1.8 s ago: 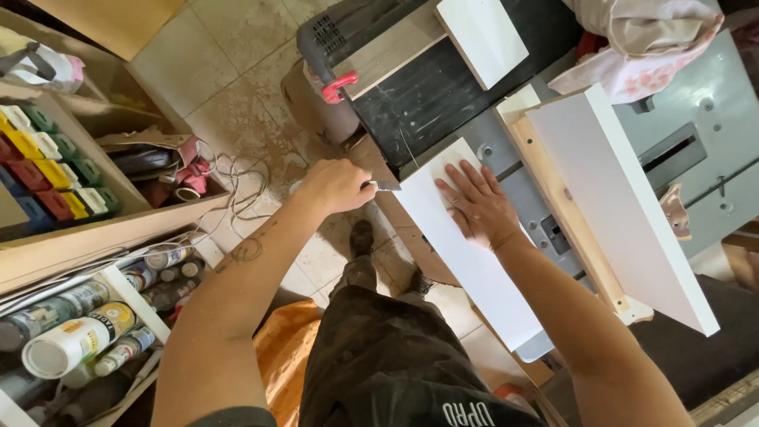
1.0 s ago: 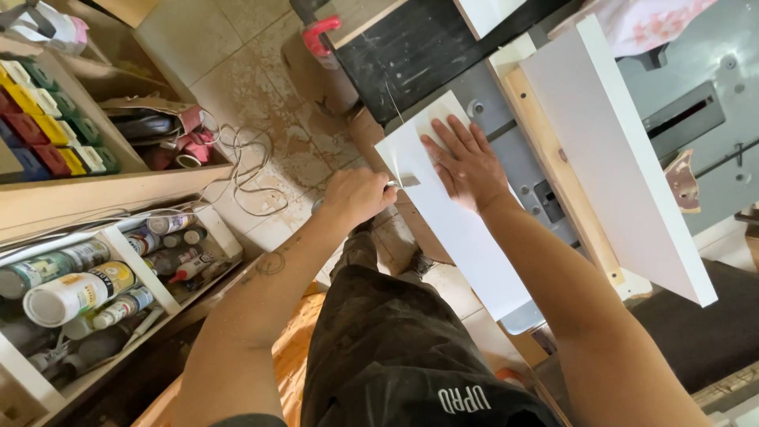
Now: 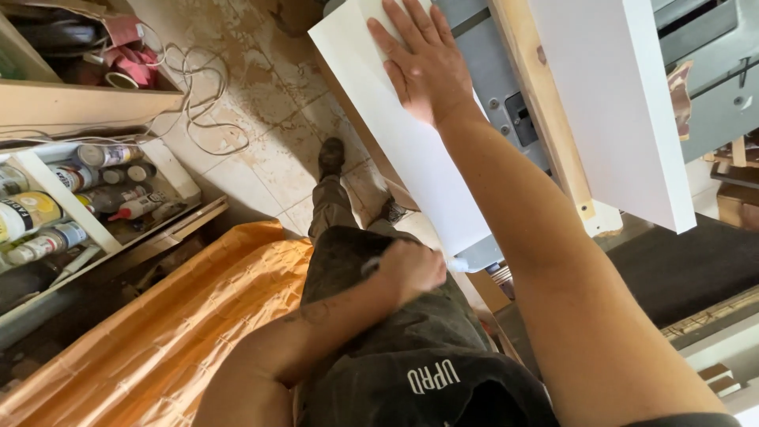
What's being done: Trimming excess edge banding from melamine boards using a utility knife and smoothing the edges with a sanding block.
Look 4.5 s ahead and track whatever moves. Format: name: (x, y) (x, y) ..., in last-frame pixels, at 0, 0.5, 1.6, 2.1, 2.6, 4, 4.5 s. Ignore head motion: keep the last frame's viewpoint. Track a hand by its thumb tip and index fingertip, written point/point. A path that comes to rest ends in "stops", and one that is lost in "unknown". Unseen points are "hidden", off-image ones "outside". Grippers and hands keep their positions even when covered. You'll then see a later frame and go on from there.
white melamine board: (409, 128) (409, 128) (430, 111) (431, 108) (480, 134) (451, 147) (443, 149)
utility knife: (409, 263) (363, 252) (308, 2) (296, 15) (293, 63) (316, 4) (319, 25)
left hand: (441, 264)/(421, 279) (366, 259)/(350, 263) (311, 29)/(296, 36) (316, 22)/(317, 26) (324, 72)/(317, 66) (348, 28)/(355, 8) (340, 34)/(347, 30)
right hand: (385, 58)/(369, 21) (411, 228)/(388, 189) (448, 248)/(449, 254) (456, 242)/(451, 238) (527, 247)/(533, 254) (502, 257)/(520, 263) (507, 255)/(530, 254)

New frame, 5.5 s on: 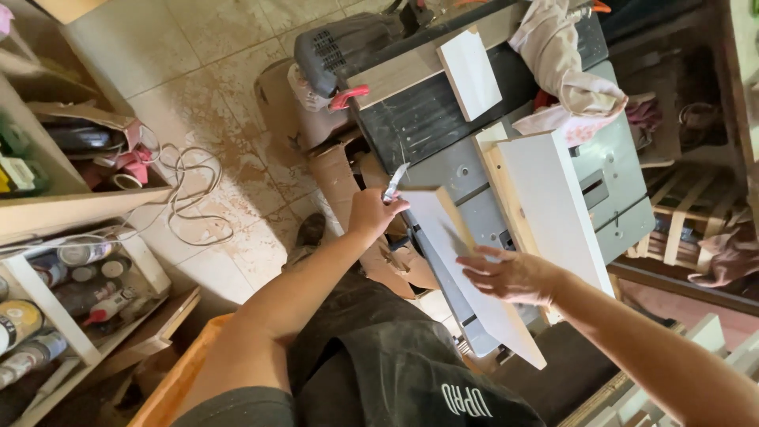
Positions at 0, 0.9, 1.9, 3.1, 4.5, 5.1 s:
white melamine board: (474, 275) (460, 238) (465, 265) (464, 264) (456, 238) (461, 227)
utility knife: (390, 192) (282, 191) (398, 216) (398, 216) (386, 219) (386, 210)
left hand: (412, 203)/(395, 203) (300, 198)/(286, 198) (396, 238)/(391, 226) (381, 218)/(385, 223) (387, 235)/(376, 237) (388, 228)/(380, 230)
right hand: (504, 272)/(476, 278) (476, 261)/(494, 275) (463, 267)/(478, 265) (459, 267)/(477, 269) (427, 222)/(445, 191) (397, 217)/(392, 196)

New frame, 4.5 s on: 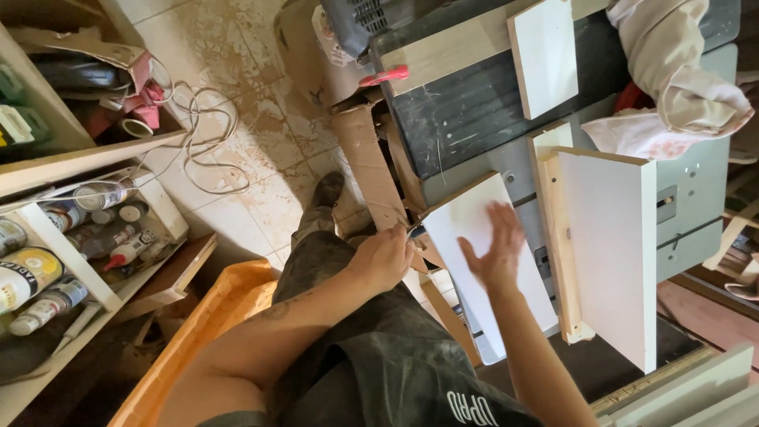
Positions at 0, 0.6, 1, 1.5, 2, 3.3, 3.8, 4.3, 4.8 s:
utility knife: (413, 232) (414, 224) (414, 222) (412, 225) (413, 226) (376, 196) (471, 136) (482, 147) (482, 147)
folded sandpaper disc: hidden hidden hidden hidden hidden hidden (639, 261) (639, 261) (749, 336)
left hand: (411, 249)/(399, 246) (413, 242)/(404, 240) (412, 243)/(403, 238) (411, 239)/(401, 234) (412, 236)/(403, 235) (383, 208)/(373, 199) (485, 150)/(503, 128) (485, 183)/(488, 168) (472, 286)/(473, 280)
right hand: (458, 235)/(486, 206) (425, 229)/(423, 205) (426, 228)/(423, 205) (427, 228)/(424, 206) (427, 228)/(424, 207) (428, 229)/(427, 212) (463, 306)/(464, 294) (670, 354)/(663, 356) (706, 329)/(715, 341)

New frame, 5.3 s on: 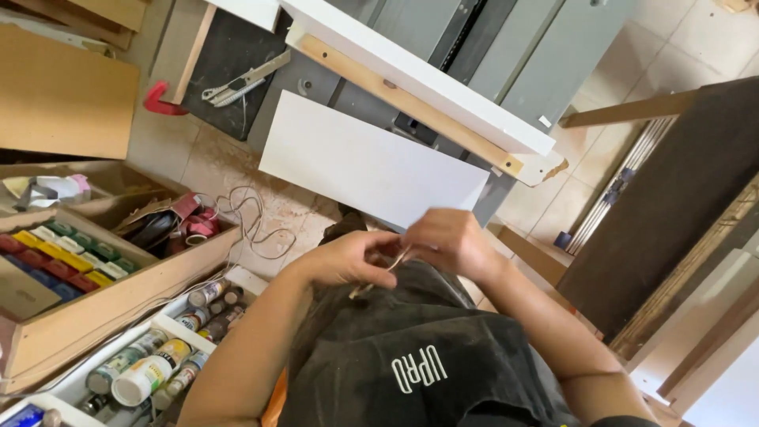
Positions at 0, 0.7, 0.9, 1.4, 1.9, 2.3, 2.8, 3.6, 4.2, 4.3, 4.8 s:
white melamine board: (372, 165) (336, 180) (322, 181) (299, 199) stops
folded sandpaper disc: (385, 263) (303, 267) (320, 253) (329, 231) (325, 246) (307, 226) (301, 222) (329, 234) (369, 248) (355, 244) (408, 308)
left hand: (397, 276)/(405, 247) (302, 258)/(306, 252) (320, 237)/(321, 239) (335, 207)/(339, 226) (334, 218)/(336, 240) (299, 189)/(311, 208) (293, 185)/(303, 202) (336, 210)/(348, 221) (384, 230)/(385, 243) (366, 223)/(370, 239) (429, 297)/(422, 310)
right hand: (402, 247)/(405, 231) (362, 238)/(368, 174) (339, 188)/(338, 149) (313, 167)/(305, 130) (308, 167)/(303, 130) (306, 168)/(304, 129) (309, 166)/(307, 128) stops

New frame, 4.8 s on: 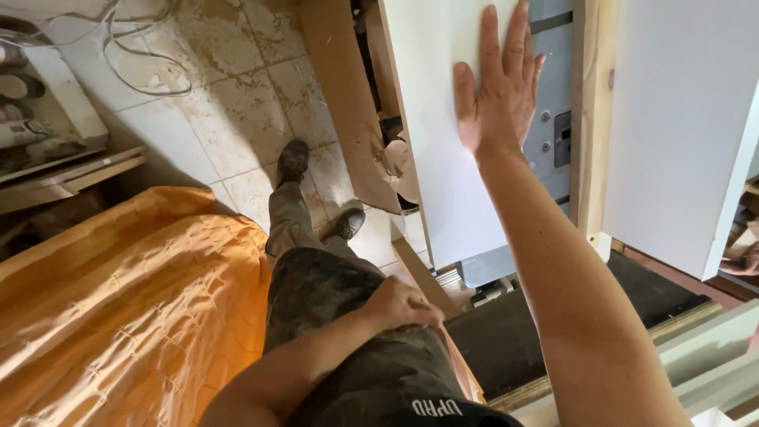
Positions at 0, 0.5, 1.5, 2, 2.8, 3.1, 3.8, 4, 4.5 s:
folded sandpaper disc: (421, 311) (388, 164) (397, 149) (391, 120) (379, 37) (383, 66) (366, 20) outside (380, 41)
left hand: (442, 309)/(412, 313) (376, 170)/(435, 155) (415, 108)/(405, 135) (413, 70)/(397, 106) outside/(392, 35) outside/(393, 28) outside outside outside/(384, 30)

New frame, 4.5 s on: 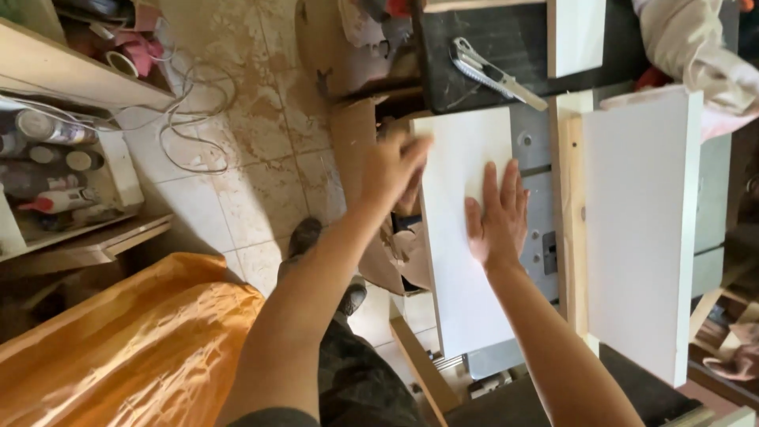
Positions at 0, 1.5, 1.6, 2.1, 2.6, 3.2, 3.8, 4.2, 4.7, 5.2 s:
white melamine board: (474, 231) (474, 231) (474, 231) (474, 231) (474, 231) (474, 231) (474, 231) (474, 231) (481, 241) (614, 349)
folded sandpaper disc: (413, 178) (433, 371) (430, 394) (422, 369) (434, 356) (430, 304) (401, 116) (424, 173) (455, 248) (489, 328)
left hand: (435, 152)/(415, 170) (445, 344)/(432, 361) (447, 391)/(433, 391) (422, 363)/(414, 365) (444, 344)/(435, 351) (445, 303)/(421, 314) (418, 110)/(397, 126) (405, 238)/(451, 193) (409, 381)/(397, 376) (504, 340)/(490, 329)
right hand: (468, 201)/(490, 166) (474, 206)/(488, 176) (473, 205)/(488, 173) (473, 204)/(488, 173) (470, 205)/(491, 171) (470, 203)/(491, 167) (469, 203)/(486, 168) (471, 214)/(488, 178) (440, 362)/(442, 297) outside/(536, 412)

